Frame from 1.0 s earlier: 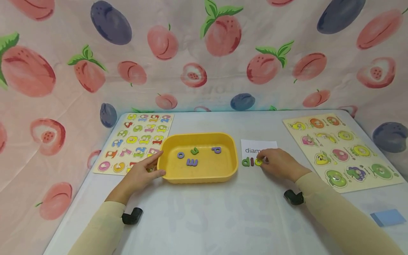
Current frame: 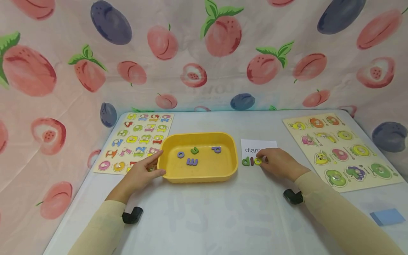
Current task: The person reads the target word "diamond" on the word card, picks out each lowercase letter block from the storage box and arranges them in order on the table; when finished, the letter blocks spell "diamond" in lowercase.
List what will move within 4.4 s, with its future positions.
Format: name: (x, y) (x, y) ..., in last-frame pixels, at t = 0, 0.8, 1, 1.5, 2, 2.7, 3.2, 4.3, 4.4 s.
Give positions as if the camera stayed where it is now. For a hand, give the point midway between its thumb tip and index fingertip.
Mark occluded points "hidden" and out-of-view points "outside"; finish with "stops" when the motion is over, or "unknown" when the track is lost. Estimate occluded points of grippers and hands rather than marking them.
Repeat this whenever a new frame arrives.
right hand: (259, 162) (254, 141) (244, 141) (214, 150) (198, 156) (191, 162) (192, 164) stops

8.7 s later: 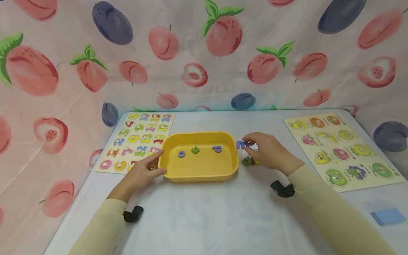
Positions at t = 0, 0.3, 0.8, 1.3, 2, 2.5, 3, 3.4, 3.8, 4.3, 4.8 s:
purple letter m block: (242, 145) (256, 147) (268, 151) (270, 158) (270, 160) stops
right hand: (244, 146) (257, 147) (269, 152) (272, 156) (270, 160) (269, 160) (269, 161) (270, 158) (272, 150) (243, 147) (208, 158)

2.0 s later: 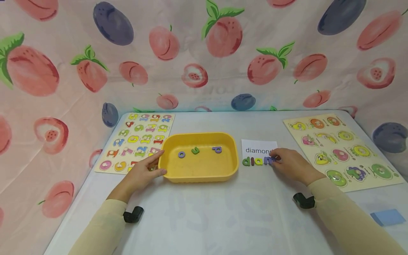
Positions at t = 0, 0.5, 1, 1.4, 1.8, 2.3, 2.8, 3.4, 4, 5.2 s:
purple letter o block: (182, 154) (182, 154) (182, 154) (182, 154) (182, 154) (182, 154) (182, 154) (182, 154) (181, 156) (188, 161)
right hand: (270, 160) (269, 161) (268, 161) (270, 158) (272, 151) (243, 147) (208, 158) (187, 161) (183, 161) (188, 161)

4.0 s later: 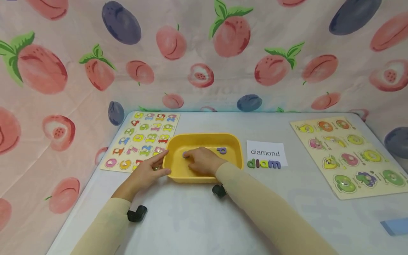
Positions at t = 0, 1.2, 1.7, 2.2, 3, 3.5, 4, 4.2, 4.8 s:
purple letter o block: (186, 156) (193, 162) (193, 163) (196, 160) (233, 149) (263, 151) (284, 160) (285, 162) (286, 164)
right hand: (188, 161) (192, 161) (192, 162) (195, 160) (233, 151) (263, 152) (282, 160) (284, 161) (284, 164)

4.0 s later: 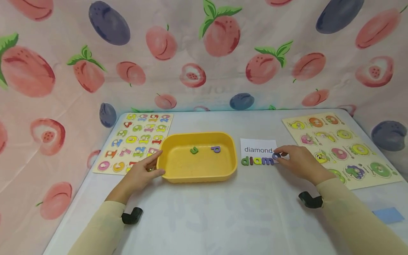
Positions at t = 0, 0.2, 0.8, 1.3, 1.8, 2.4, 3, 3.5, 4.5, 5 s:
right hand: (275, 157) (277, 158) (277, 161) (277, 162) (277, 162) (276, 162) (276, 162) (274, 161) (232, 149) (200, 153)

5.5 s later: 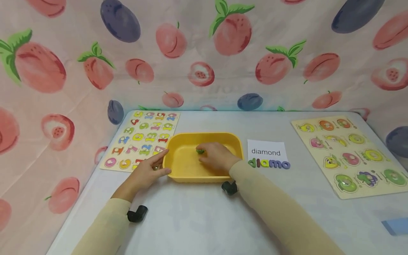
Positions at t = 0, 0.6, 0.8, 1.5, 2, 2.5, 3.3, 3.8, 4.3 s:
green letter n block: (200, 151) (201, 154) (201, 154) (203, 157) (203, 156) (201, 157) (202, 153) (213, 152) (240, 146)
right hand: (199, 154) (200, 157) (200, 155) (202, 156) (202, 156) (202, 157) (203, 152) (214, 152) (240, 146)

